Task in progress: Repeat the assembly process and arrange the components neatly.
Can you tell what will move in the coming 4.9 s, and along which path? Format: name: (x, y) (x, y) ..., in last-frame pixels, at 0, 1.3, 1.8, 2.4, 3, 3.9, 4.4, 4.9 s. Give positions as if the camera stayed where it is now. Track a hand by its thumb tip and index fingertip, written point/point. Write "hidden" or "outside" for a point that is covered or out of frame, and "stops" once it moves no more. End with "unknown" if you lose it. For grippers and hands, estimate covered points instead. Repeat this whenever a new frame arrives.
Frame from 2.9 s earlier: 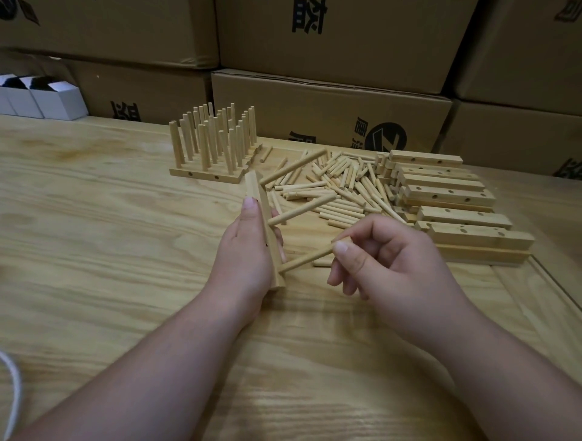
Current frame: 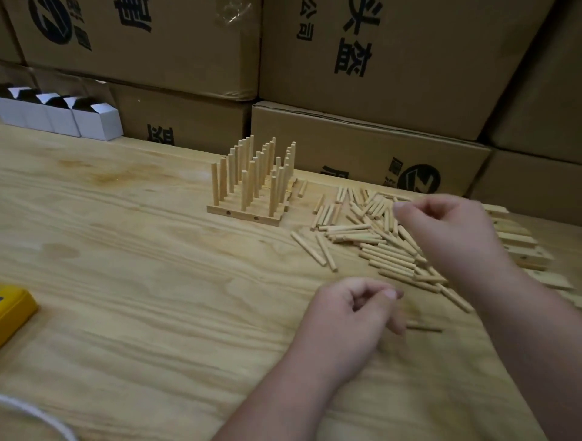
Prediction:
wooden bar with holes: hidden (537, 281) (423, 312) (378, 292) (384, 342) (390, 363) (385, 362) (393, 378)
wooden dowel: (422, 327) (422, 327) (422, 327) (422, 327) (457, 296) (460, 311) (456, 309) (450, 321)

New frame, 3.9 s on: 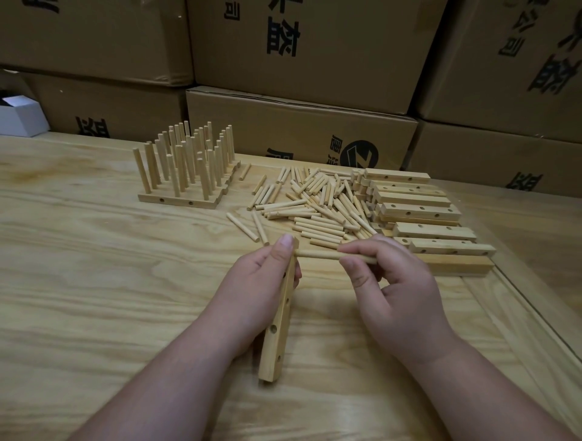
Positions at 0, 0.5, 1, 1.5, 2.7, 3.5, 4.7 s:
wooden bar with holes: (279, 311) (277, 311) (283, 324) (284, 325) (284, 321) (239, 256) (224, 248)
wooden dowel: (335, 256) (331, 256) (333, 268) (333, 266) (330, 261) (247, 186) (221, 179)
wooden dowel: (260, 227) (260, 227) (260, 227) (260, 227) (260, 227) (260, 227) (322, 296)
wooden dowel: (242, 226) (242, 226) (242, 226) (242, 226) (242, 226) hidden (308, 292)
left hand: (287, 232)/(298, 278) (284, 229)/(298, 277) (292, 237)/(303, 291) (290, 236)/(304, 292) (288, 233)/(303, 287) (225, 222)/(251, 228) (209, 222)/(233, 223)
right hand: (346, 255)/(339, 250) (340, 258)/(332, 256) (325, 266)/(323, 268) (317, 261)/(317, 271) (312, 254)/(316, 268) (330, 250)/(331, 239) (305, 292)/(316, 299)

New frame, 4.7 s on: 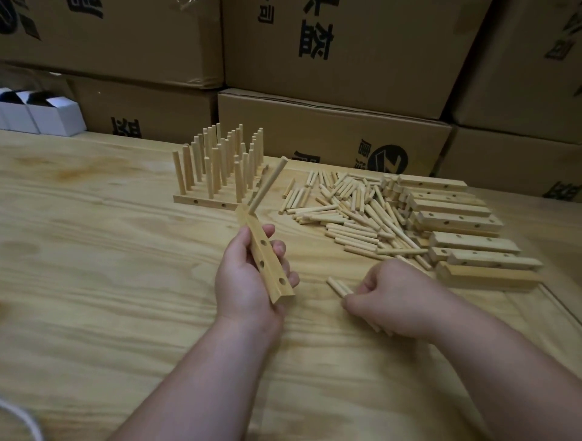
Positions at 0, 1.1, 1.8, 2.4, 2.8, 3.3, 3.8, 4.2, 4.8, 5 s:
wooden bar with holes: (265, 254) (294, 262) (305, 262) (315, 266) (322, 265) (330, 267) (327, 267) (327, 268) (325, 268) (322, 267)
wooden dowel: (267, 185) (325, 198) (354, 214) (369, 227) (378, 220) (381, 222) (379, 220) (379, 222) (376, 221) (372, 218)
wooden dowel: (362, 306) (369, 262) (360, 269) (363, 271) (370, 271) stops
wooden dowel: (350, 302) (314, 343) stops
left hand: (251, 227)/(274, 228) (288, 229)/(319, 239) (304, 230)/(329, 236) (323, 232)/(337, 235) (329, 231)/(352, 244) (333, 237)/(348, 289) (330, 238)/(342, 287) (331, 237)/(340, 290) (331, 240)/(336, 292) (326, 238)/(333, 293)
right hand: (344, 301)/(353, 309) (359, 264)/(349, 252) (356, 270)/(350, 261) (356, 269)/(347, 267) (362, 268)/(358, 267) (361, 268)/(357, 273) (349, 268)/(345, 274) (346, 266)/(348, 281) (343, 265)/(349, 282) (346, 263)/(343, 275)

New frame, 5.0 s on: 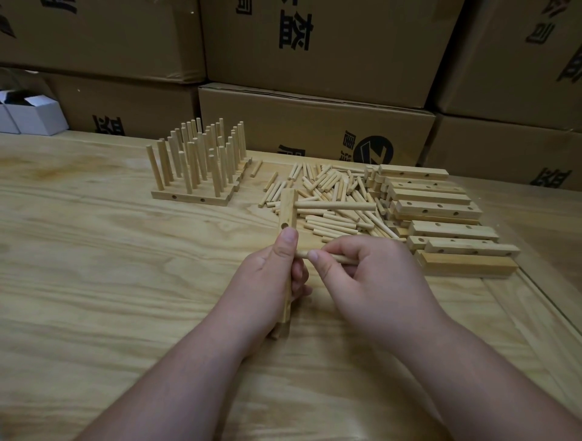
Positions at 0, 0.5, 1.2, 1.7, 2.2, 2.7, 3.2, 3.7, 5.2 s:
wooden bar with holes: (287, 256) (288, 258) (284, 256) (263, 245) (274, 250) (248, 236) (256, 237) (262, 240) (269, 236)
wooden dowel: (336, 206) (336, 207) (335, 207) (292, 182) (314, 186) (267, 169) (289, 178) (302, 186) (257, 176)
wooden dowel: (329, 257) (328, 259) (326, 256) (300, 223) (316, 233) (285, 212) (298, 225) (307, 234) (293, 201)
wooden dowel: (276, 333) (276, 333) (276, 333) (276, 333) (298, 303) (303, 260) (306, 275) (305, 286) (324, 230)
left hand: (291, 228)/(299, 282) (292, 224)/(300, 282) (285, 223)/(295, 280) (256, 210)/(275, 252) (269, 213)/(285, 261) (229, 205)/(271, 243) (240, 207)/(273, 247) (247, 210)/(280, 257) (262, 227)/(273, 219)
right hand: (310, 252)/(309, 264) (307, 254)/(315, 277) (306, 253)/(315, 268) (306, 272)/(296, 284) (317, 258)/(309, 274) (340, 236)/(323, 240) (311, 267)/(308, 277) (290, 288)/(287, 293) (319, 257)/(327, 249)

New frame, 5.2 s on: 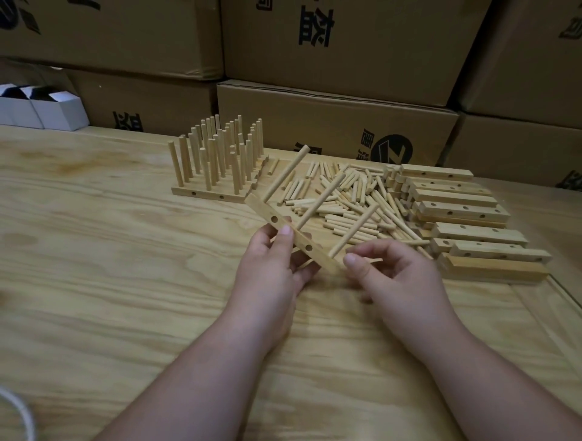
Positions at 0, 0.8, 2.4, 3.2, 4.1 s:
wooden bar with holes: (294, 235) (212, 204) (205, 201) stops
darker wooden bar with holes: (495, 269) (495, 269) (495, 269) (489, 268) (416, 246)
wooden dowel: (286, 174) (174, 168) stops
wooden dowel: (321, 200) (209, 167) (203, 172) stops
wooden dowel: (353, 230) (247, 175) (233, 177) stops
left hand: (286, 226)/(297, 218) (282, 213)/(319, 220) (326, 231)/(356, 250) (331, 235)/(346, 243) (331, 238)/(345, 242)
right hand: (345, 257)/(352, 250) (255, 208)/(256, 212) (303, 202)/(305, 212) (472, 259)/(470, 229) (401, 246)/(420, 251)

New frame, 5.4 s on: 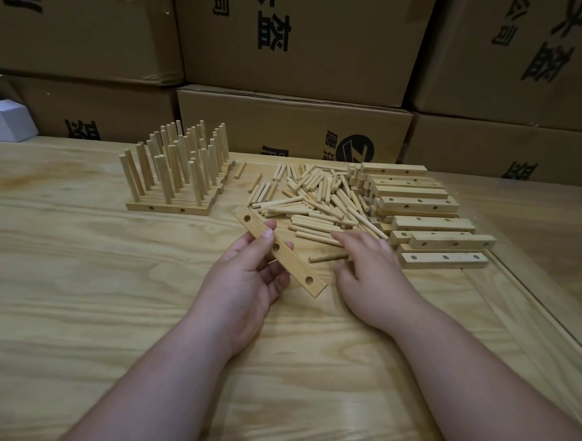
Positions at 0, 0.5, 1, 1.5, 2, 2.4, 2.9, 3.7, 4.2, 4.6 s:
darker wooden bar with holes: (280, 251) (275, 260) (258, 261) (273, 264) (274, 269) (299, 291) (287, 230) (275, 281) (283, 290) (262, 262)
wooden dowel: (329, 257) (314, 264) (322, 260) (337, 248) (355, 228) (357, 228) (388, 222) (333, 245) (343, 248) (285, 196)
left hand: (271, 230)/(281, 219) (268, 231)/(287, 231) (247, 225)/(280, 222) (274, 233)/(266, 233) (266, 261)/(295, 230) (295, 271)/(318, 238) (267, 222)/(280, 210) (285, 230)/(302, 252) (298, 238)/(306, 266) (250, 226)/(284, 227)
right hand: (336, 261)/(331, 228) (321, 266)/(322, 251) (325, 266)/(320, 250) (336, 253)/(332, 253) (346, 232)/(337, 231) (322, 242)/(338, 247) (347, 221)/(355, 242) (325, 249)/(328, 238) (336, 240)/(331, 251) (339, 249)/(324, 246)

